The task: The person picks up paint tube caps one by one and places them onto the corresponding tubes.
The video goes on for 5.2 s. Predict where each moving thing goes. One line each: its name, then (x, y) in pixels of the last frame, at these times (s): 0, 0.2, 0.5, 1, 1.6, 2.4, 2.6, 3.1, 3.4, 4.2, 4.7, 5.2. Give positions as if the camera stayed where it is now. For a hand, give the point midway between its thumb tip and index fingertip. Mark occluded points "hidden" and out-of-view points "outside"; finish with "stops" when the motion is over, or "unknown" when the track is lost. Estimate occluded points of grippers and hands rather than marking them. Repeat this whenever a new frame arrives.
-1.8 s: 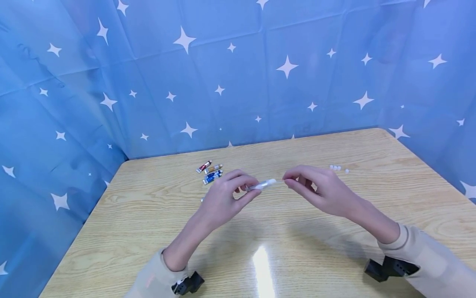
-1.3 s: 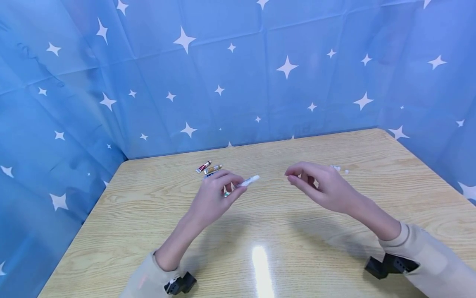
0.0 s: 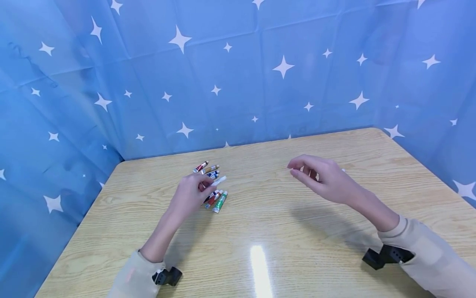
white paint tube: (216, 183) (214, 184) (209, 186) (206, 193) (205, 192) stops
left hand: (221, 187) (217, 188) (212, 191) (207, 196) (208, 196) (207, 181) (208, 180) (212, 179) (214, 178) (216, 180) (215, 183) (213, 185)
right hand: (297, 172) (298, 172) (299, 170) (301, 169) (304, 167) (311, 161) (313, 159) (322, 155) (327, 154) (344, 164) (346, 172) (347, 172)

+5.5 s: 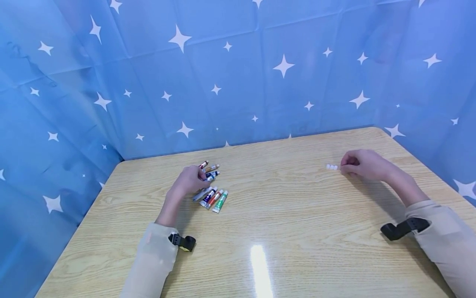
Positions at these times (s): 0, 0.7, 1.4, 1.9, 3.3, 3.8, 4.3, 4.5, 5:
bright blue paint tube: (210, 179) (212, 175) (223, 171) (235, 171) (265, 182) (269, 184) (269, 184) stops
small white tube cap: (340, 168) (332, 161) (316, 159) (306, 161) (285, 177) (283, 180) stops
left hand: (212, 184) (216, 179) (228, 175) (240, 175) (270, 186) (273, 187) (275, 187) stops
right hand: (347, 169) (338, 161) (324, 161) (315, 164) (293, 179) (290, 182) (291, 181) (292, 181) (294, 185)

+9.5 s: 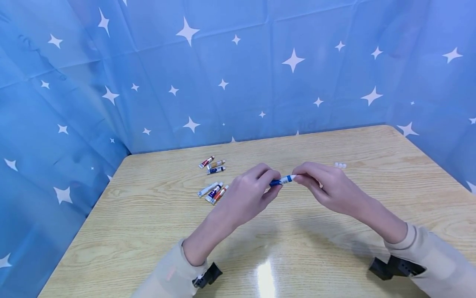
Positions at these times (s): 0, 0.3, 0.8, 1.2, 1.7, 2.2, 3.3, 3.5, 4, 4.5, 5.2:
bright blue paint tube: (280, 181) (277, 180) (268, 178) (253, 175) (233, 174) (218, 173) (204, 186) (204, 187) (200, 191) stops
small white tube cap: (293, 177) (291, 176) (281, 175) (265, 172) (243, 170) (226, 169) (210, 183) stops
left hand: (286, 184) (284, 183) (275, 181) (260, 179) (239, 178) (224, 176) (205, 187) (205, 189) (205, 186) (208, 176) (215, 170)
right hand: (302, 181) (299, 180) (300, 177) (300, 173) (303, 169) (307, 167) (310, 166) (309, 166) (312, 163) (321, 155) (334, 150)

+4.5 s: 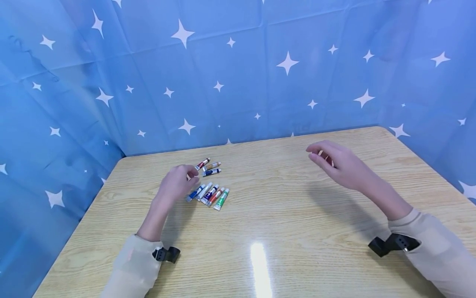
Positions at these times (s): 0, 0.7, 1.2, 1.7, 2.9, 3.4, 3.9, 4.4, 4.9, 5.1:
dark navy paint tube: (212, 172) (212, 172) (212, 172) (212, 172) (212, 176) (212, 172) (219, 170) (228, 171) (238, 173) (243, 176)
small white tube cap: (337, 166) (337, 166) (337, 166) hidden (337, 167) (339, 161) (329, 156) (320, 154) (307, 155) (302, 158)
left hand: (203, 178) (211, 172) (216, 170) (217, 171) (216, 178) (217, 176) (222, 173) (233, 174) (242, 178) (247, 179)
right hand: (315, 156) (328, 151) (334, 156) (339, 162) (344, 168) (346, 162) (337, 157) (327, 156) (314, 158) (310, 161)

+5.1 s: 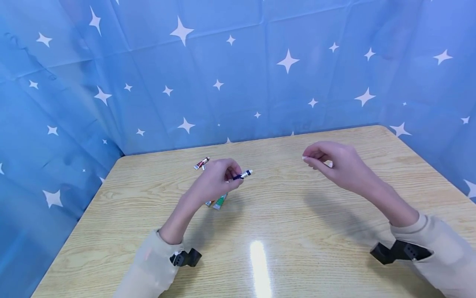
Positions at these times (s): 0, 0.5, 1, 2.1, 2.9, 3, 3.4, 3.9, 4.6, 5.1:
dark navy paint tube: (242, 175) (254, 182) (264, 187) (269, 188) (272, 191) stops
small white tube cap: (303, 158) (294, 166) (287, 175) (281, 184) (284, 188) stops
left hand: (247, 179) (258, 185) (267, 190) (273, 191) (276, 194) (276, 194) (276, 193) (274, 192) (276, 193) (278, 192)
right hand: (311, 161) (301, 170) (293, 179) (289, 186) (292, 189) (293, 190) (290, 184) (290, 188) (290, 190) (296, 191)

